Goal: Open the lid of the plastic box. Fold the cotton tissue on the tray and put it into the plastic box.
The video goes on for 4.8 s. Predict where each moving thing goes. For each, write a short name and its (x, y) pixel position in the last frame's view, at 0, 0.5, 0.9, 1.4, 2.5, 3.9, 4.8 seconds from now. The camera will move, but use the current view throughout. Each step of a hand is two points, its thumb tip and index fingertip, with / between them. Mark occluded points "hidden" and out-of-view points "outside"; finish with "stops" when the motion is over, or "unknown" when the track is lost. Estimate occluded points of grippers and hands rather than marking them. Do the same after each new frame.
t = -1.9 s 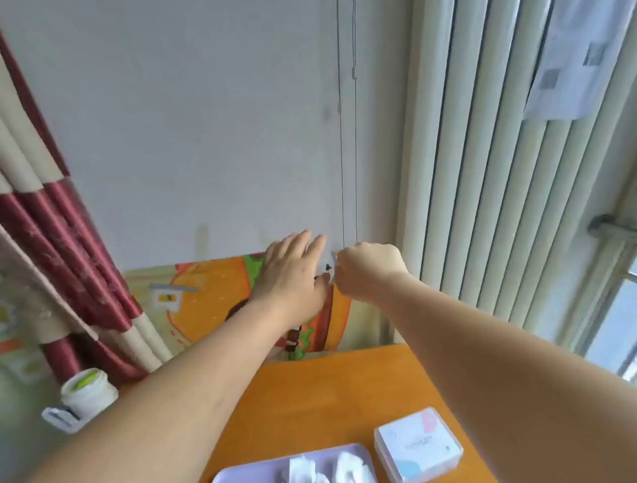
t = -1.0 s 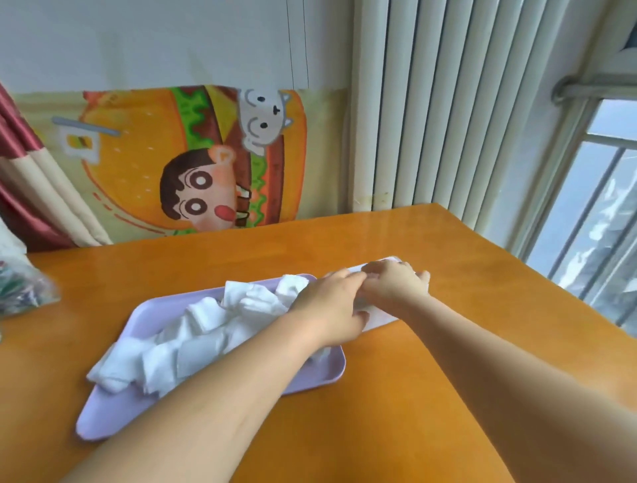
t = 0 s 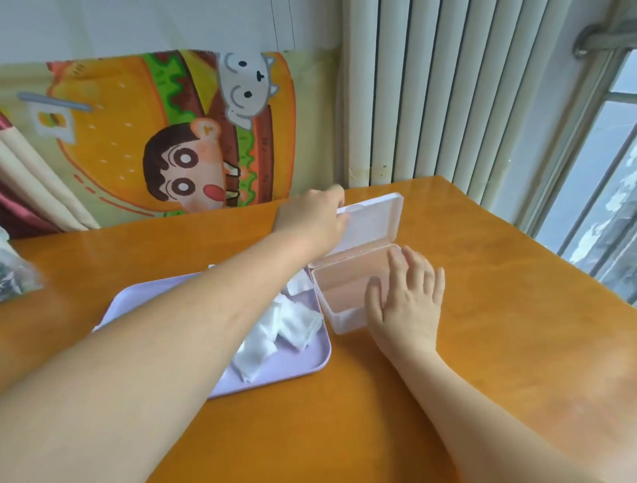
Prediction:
small stack of white cotton tissues: (297, 322) (297, 322) (297, 322) (275, 317) (282, 307) (285, 318) (283, 323)
left hand: (345, 208)/(336, 206) (309, 252)/(313, 240) (260, 351)/(262, 347) (267, 338)/(256, 323) (251, 316)/(249, 294) (272, 339)/(268, 306) (263, 326)/(267, 323)
right hand: (379, 282)/(392, 255) (361, 281)/(368, 280) (297, 332)/(299, 334) (294, 323)/(300, 315) (298, 312)/(308, 274) (285, 317)/(285, 320) (293, 315)/(276, 315)

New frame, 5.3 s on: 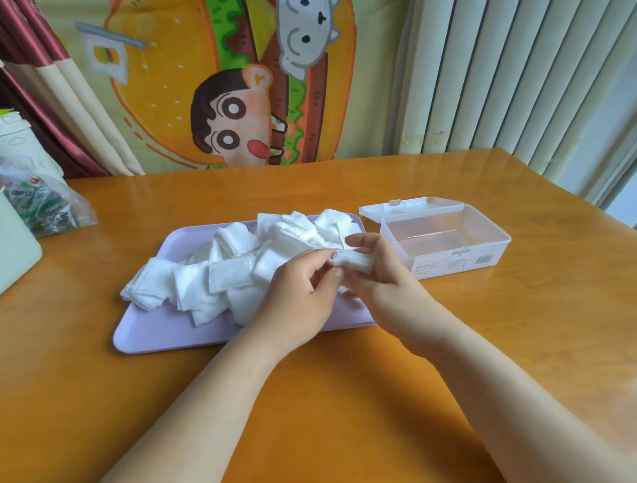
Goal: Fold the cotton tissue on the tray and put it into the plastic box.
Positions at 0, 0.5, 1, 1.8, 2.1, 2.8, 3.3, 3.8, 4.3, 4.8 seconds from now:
small stack of white cotton tissues: (352, 264) (398, 237) (369, 261) (350, 271) (348, 263) (349, 267) (349, 270) (352, 264) (357, 264) (423, 198)
left hand: (335, 267)/(349, 265) (373, 283)/(347, 280) (341, 271)/(339, 254) (343, 270)/(333, 265) (329, 263)/(330, 254) (326, 265)/(332, 254) (333, 241)/(341, 239) (343, 273)/(339, 224) (371, 287)/(354, 236) (391, 240)/(388, 215)
right hand: (344, 272)/(342, 248) (399, 241)/(396, 224) (370, 261)/(365, 243) (351, 271)/(345, 254) (363, 255)/(365, 251) (358, 268)/(372, 265) (360, 265)/(346, 241) (361, 264)/(361, 234) (358, 257)/(357, 270) (420, 198)/(436, 219)

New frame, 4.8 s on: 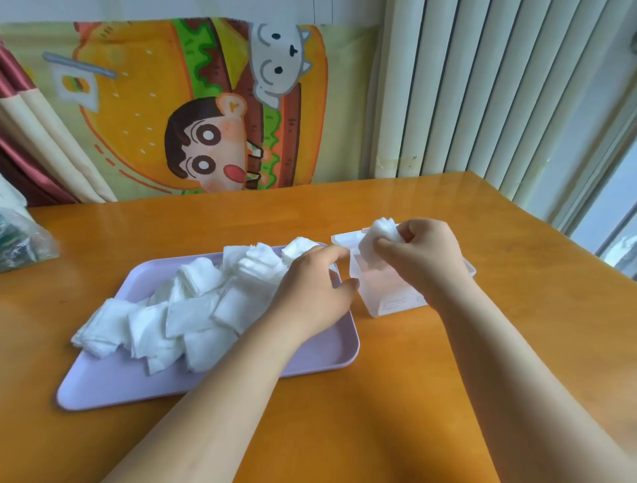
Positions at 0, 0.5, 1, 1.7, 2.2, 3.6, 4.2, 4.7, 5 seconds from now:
small stack of white cotton tissues: (380, 241) (367, 257) (366, 263) stops
thick stack of white cotton tissues: hidden hidden (287, 297) (289, 294) (289, 291) (303, 303) (301, 307) stops
left hand: (356, 277)/(353, 251) (366, 275)/(369, 284) (366, 292)/(369, 289) (294, 304)/(285, 302) (274, 305)/(274, 294) (294, 303)/(284, 270) (301, 306)/(287, 270) (296, 311)/(295, 287) (295, 308)/(287, 283)
right hand: (382, 236)/(399, 256) (376, 265)/(386, 271) (373, 256)/(376, 266) (302, 308)/(287, 288) (311, 279)/(329, 293) (325, 292)/(303, 292) (323, 290)/(302, 301) (327, 290)/(307, 294) (322, 296)/(300, 306)

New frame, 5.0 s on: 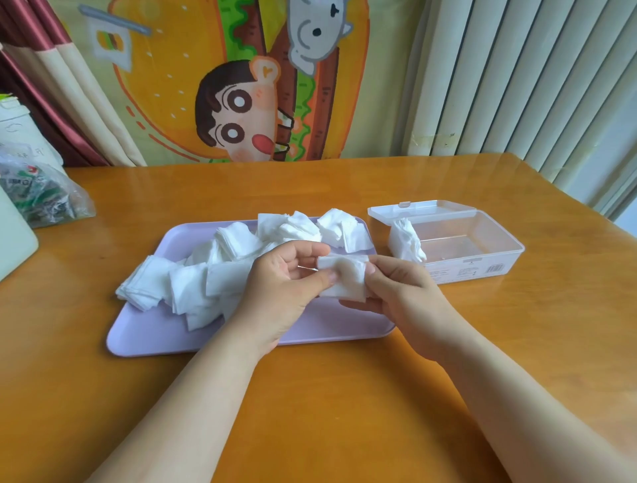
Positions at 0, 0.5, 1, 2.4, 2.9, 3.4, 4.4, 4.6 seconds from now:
thick stack of white cotton tissues: (343, 277) (345, 281) (341, 281) (381, 258) (367, 258) (347, 271) (341, 279) (343, 280)
left hand: (336, 275)/(329, 250) (346, 295)/(336, 277) (340, 284)/(334, 274) (348, 285)/(342, 265) (335, 280)/(344, 269) (336, 283)/(338, 271) (340, 290)/(335, 292) (335, 287)/(335, 293)
right hand: (365, 266)/(341, 275) (361, 286)/(348, 259) (354, 283)/(345, 268) (391, 262)/(395, 255) (369, 266)/(371, 259) (362, 274)/(347, 269) (368, 296)/(363, 249) (367, 297)/(359, 246)

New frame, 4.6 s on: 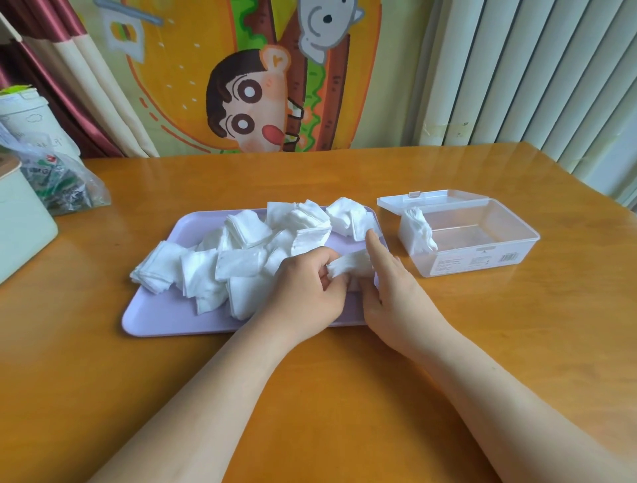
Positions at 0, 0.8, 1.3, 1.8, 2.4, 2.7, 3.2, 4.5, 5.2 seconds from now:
thick stack of white cotton tissues: (350, 266) (362, 259) (364, 258) (346, 260) (345, 262) (351, 266) (367, 260) (357, 256) (346, 268)
left hand: (342, 274)/(342, 279) (312, 256)/(305, 258) (325, 254)/(316, 244) (336, 267)/(340, 259) (346, 269)/(331, 263) (333, 265)/(335, 260) (319, 281)/(326, 285) (315, 253)/(293, 208) (337, 272)/(334, 262)
right hand: (375, 284)/(367, 233) (364, 267)/(368, 242) (367, 264)/(371, 240) (353, 267)/(360, 246) (343, 286)/(351, 253) (362, 271)/(359, 250) (375, 268)/(374, 245) (364, 263)/(365, 243) (356, 272)/(354, 247)

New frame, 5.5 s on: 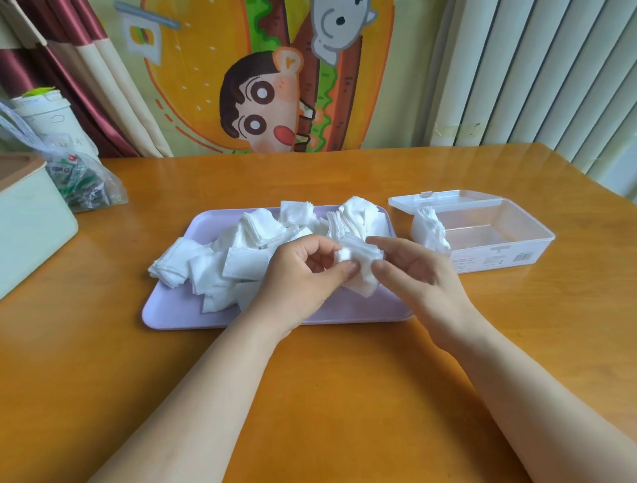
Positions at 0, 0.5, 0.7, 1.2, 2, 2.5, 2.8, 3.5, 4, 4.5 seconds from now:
thick stack of white cotton tissues: (359, 264) (365, 272) (369, 272) (369, 275) (387, 262) (368, 268) (369, 270) (369, 273) (367, 267) (404, 227)
left hand: (354, 265)/(346, 260) (359, 285)/(358, 267) (368, 282)/(366, 274) (334, 277)/(343, 278) (355, 270)/(362, 261) (360, 281)/(356, 273) (362, 279)/(358, 274) (368, 293)/(362, 276) (368, 277)/(358, 273) (397, 226)/(404, 225)
right hand: (368, 265)/(367, 242) (393, 285)/(370, 237) (385, 285)/(371, 227) (376, 284)/(358, 251) (383, 270)/(391, 245) (376, 277)/(371, 248) (378, 277)/(371, 250) (394, 287)/(366, 248) (380, 278)/(378, 229) (406, 229)/(403, 231)

